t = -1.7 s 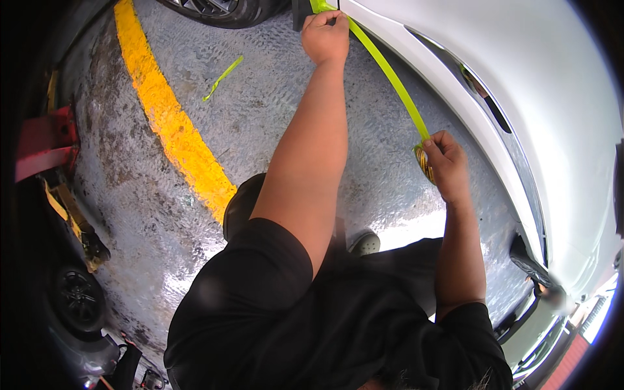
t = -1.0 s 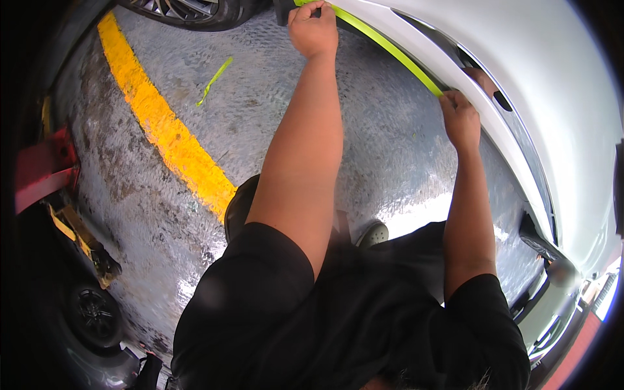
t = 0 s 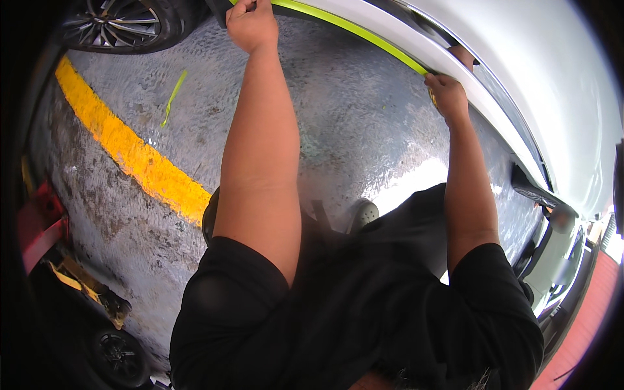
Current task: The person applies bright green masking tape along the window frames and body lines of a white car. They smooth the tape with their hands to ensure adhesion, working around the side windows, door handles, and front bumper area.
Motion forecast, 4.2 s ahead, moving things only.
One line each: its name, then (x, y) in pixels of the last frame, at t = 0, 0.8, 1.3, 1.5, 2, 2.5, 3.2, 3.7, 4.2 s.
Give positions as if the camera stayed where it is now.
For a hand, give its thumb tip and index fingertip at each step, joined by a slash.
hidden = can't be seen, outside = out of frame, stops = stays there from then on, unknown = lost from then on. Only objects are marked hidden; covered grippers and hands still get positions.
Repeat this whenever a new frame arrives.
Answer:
roll of green masking tape: (433, 94) (435, 82) (434, 80) (434, 79) (430, 87) (434, 81) stops
left hand: outside outside/(257, 1) (276, 2)/outside (282, 3)/outside (289, 5)/outside (298, 6)/outside (306, 9)/outside stops

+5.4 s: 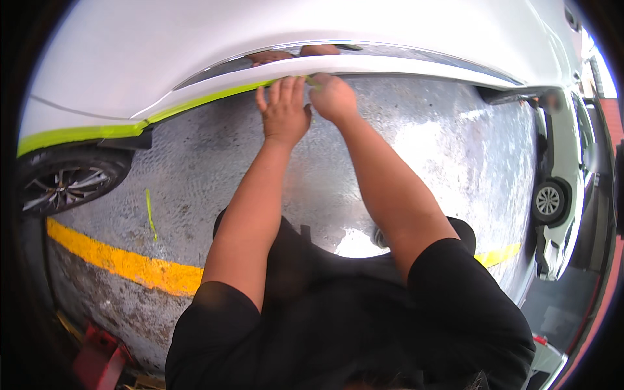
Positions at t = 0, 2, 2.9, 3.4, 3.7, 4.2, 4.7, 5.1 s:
roll of green masking tape: (318, 84) (456, 81) (462, 85) (459, 80) stops
long strip of green masking tape: (226, 94) (338, 71) (330, 74) (332, 71) (331, 71) (339, 72) (343, 71) (350, 70)
left hand: (306, 105)/(303, 78) (271, 108)/(268, 80) (292, 108)/(286, 81) (302, 105)/(299, 79) (303, 105)/(299, 78) (336, 105)/(336, 75) (358, 102)/(360, 75) (369, 101)/(377, 75)
right hand: (311, 92)/(314, 81) (453, 80)/(454, 78) (459, 83)/(462, 82) (456, 79)/(459, 77) stops

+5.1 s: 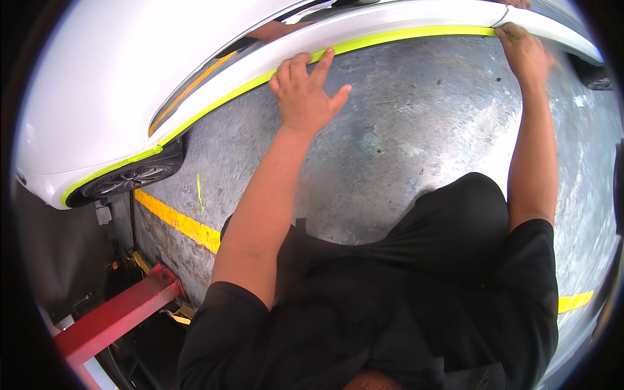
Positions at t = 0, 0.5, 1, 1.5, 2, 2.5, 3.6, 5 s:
roll of green masking tape: (507, 35) (505, 39) (500, 36) (495, 34) (492, 33) hidden (490, 131) (351, 116)
long strip of green masking tape: (331, 51) (331, 51) (329, 50) (317, 55) (303, 57) hidden (313, 56) (313, 56)
left hand: (343, 89)/(333, 54) (366, 84)/(357, 46) (384, 81)/(376, 38) (403, 77)/(400, 33) (445, 69)/(461, 40) (465, 33)/(477, 22) (410, 159)/(417, 134) (267, 166)/(268, 152)
right hand: (499, 31)/(505, 31) (497, 31)/(501, 32) (503, 31)/(503, 32) (494, 32)/(496, 34) (489, 28)/(493, 30) (486, 29)/(488, 31) (481, 141)/(509, 102) (357, 123)/(339, 89)

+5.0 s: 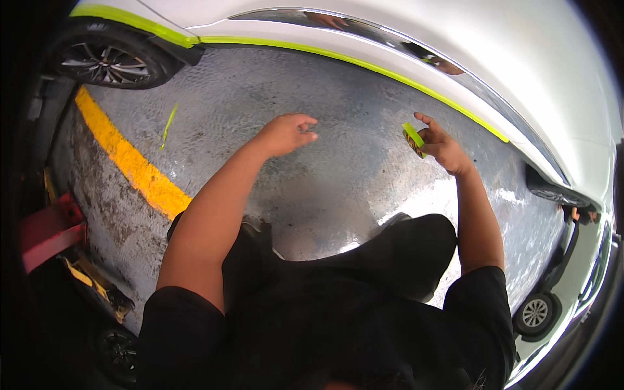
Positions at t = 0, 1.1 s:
roll of green masking tape: (414, 140) (328, 180)
left hand: (313, 136)/(311, 123) (226, 64)/(226, 61)
right hand: (419, 148)/(414, 117) (337, 198)/(335, 153)

